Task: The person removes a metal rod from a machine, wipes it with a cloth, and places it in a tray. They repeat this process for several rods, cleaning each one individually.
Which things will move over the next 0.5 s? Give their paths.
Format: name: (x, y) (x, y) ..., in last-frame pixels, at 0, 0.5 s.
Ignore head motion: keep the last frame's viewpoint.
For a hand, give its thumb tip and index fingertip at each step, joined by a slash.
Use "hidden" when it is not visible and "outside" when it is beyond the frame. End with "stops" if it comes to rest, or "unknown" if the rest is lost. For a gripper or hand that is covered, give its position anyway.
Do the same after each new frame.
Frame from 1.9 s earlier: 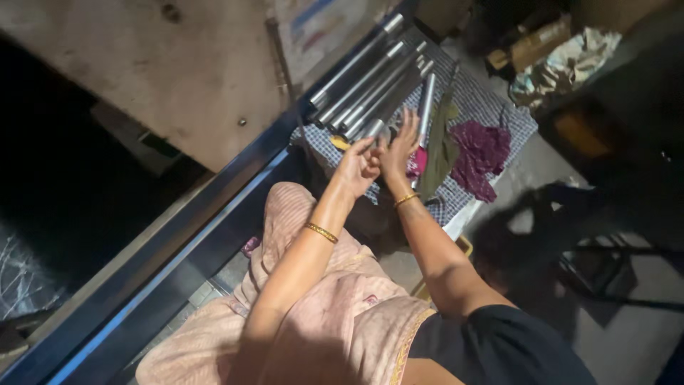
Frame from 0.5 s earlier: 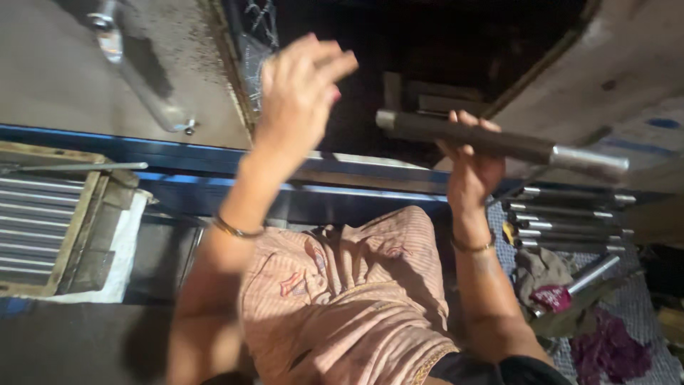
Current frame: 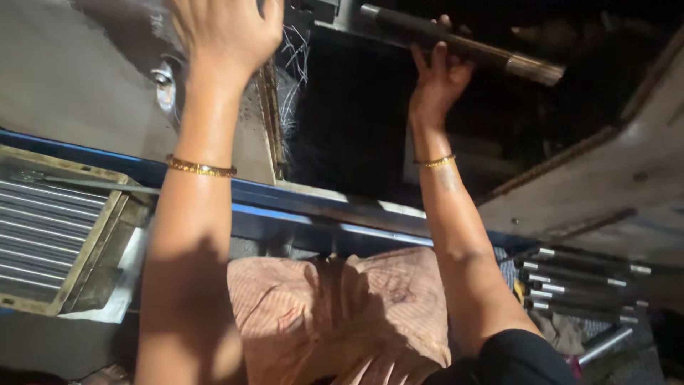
dark metal rod with shiny ends: (460, 45) (419, 15)
sliding machine door with handle: (126, 92) (68, 77)
right hand: (439, 47)/(463, 29) (424, 14)/(426, 5)

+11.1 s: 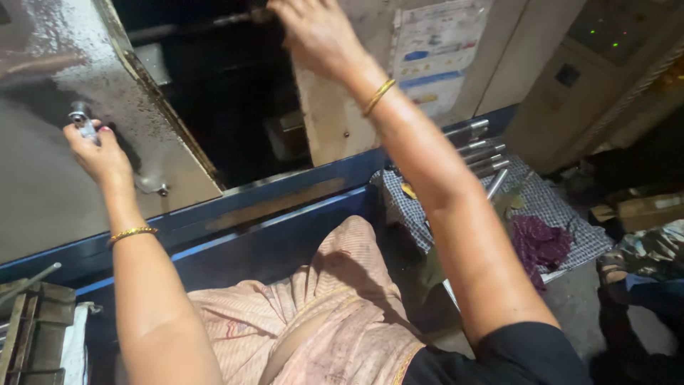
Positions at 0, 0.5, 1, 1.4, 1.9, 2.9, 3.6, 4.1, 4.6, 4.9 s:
sliding machine door with handle: (69, 150) (127, 121) (149, 108) (166, 102) (163, 119) (184, 174) stops
grey cloth with magenta floral border: hidden (457, 208) (457, 208) (457, 208) (457, 208) (457, 208) (443, 216) (445, 133) (273, 180) (249, 194)
left hand: (100, 119)/(82, 108) (179, 96)/(167, 90) (229, 85)/(214, 82) (260, 88)/(240, 80) (265, 103)/(242, 90) (273, 177)/(290, 162) (321, 191)/(320, 187) (317, 193)/(318, 188) (298, 220)/(293, 202) (251, 215)/(253, 224)

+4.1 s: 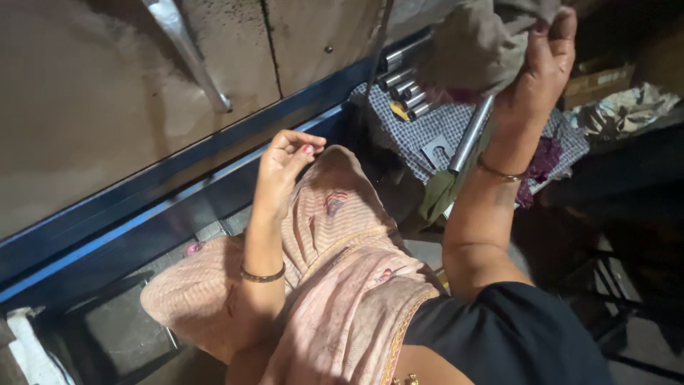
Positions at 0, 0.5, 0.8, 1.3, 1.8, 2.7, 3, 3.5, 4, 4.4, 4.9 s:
grey cloth with magenta floral border: (486, 48) (251, 145) (216, 164) hidden hidden hidden hidden hidden hidden hidden hidden
left hand: (313, 149)/(313, 140) (294, 187)/(276, 160) (220, 184)/(224, 191) (171, 188)/(188, 190) (180, 189)/(192, 189) (146, 215)/(157, 206) (121, 221)/(131, 212) (106, 244)/(115, 234) (119, 230)/(127, 221) (108, 239)/(116, 229) (96, 265)/(104, 251)
right hand: (528, 30)/(540, 13) (279, 115)/(263, 109) (240, 139)/(226, 132) (240, 264)/(238, 264) (284, 230)/(282, 229) (266, 236)/(263, 232) (211, 226)/(209, 225) (171, 217)/(168, 214) (182, 200)/(180, 196) (173, 193)/(170, 189) (163, 194)/(160, 186)

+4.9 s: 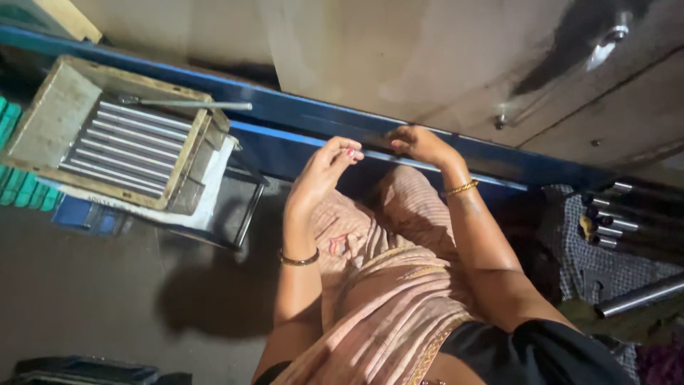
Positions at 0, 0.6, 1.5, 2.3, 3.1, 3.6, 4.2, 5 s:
grey cloth with magenta floral border: hidden hidden (302, 165) (285, 123) (310, 90) (365, 100) (362, 162) (462, 139)
left hand: (351, 152)/(357, 148) (326, 190)/(332, 182) (269, 163)/(274, 160) (270, 108)/(272, 89) (233, 100)/(220, 97) (262, 97)/(253, 96) (365, 140)/(364, 129) (449, 179)/(455, 176)
right hand: (392, 146)/(390, 140) (426, 140)/(416, 123) (308, 145)/(303, 134) (298, 92)/(294, 85) (368, 38)/(363, 44) (438, 1)/(428, 9) (385, 111)/(364, 81) (543, 176)/(531, 156)

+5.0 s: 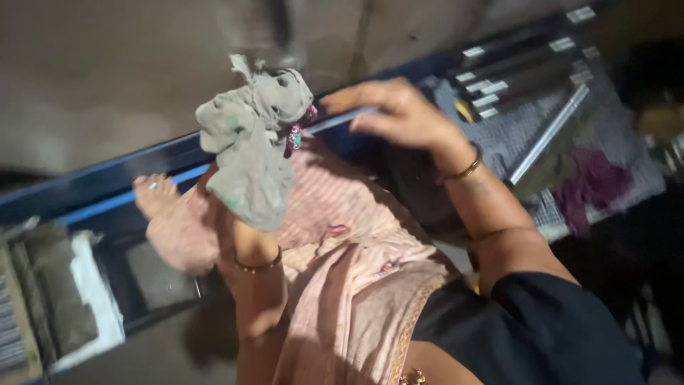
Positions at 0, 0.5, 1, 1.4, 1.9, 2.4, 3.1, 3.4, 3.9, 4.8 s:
grey cloth with magenta floral border: (254, 137) (405, 145) (405, 174) (410, 137) (361, 110) (177, 211) (70, 275) outside (67, 233) (97, 217)
shiny polished steel rod: (548, 135) (548, 135) (555, 134) (580, 124) (507, 64) (93, 251) (133, 289) (159, 221) (93, 205) outside
left hand: (270, 189)/(276, 179) (409, 172)/(411, 169) (402, 146)/(395, 146) (414, 125)/(415, 114) (371, 111)/(383, 115) (99, 205)/(107, 198) outside outside (30, 263)/outside (100, 210)/(45, 163)
right hand: (358, 128)/(338, 110) (524, 146)/(537, 146) (525, 146)/(521, 156) (542, 134)/(538, 134) (448, 138)/(460, 107) (265, 227)/(253, 215) (294, 217)/(269, 193) (295, 198)/(274, 173) (254, 201)/(234, 172) (211, 207)/(189, 182)

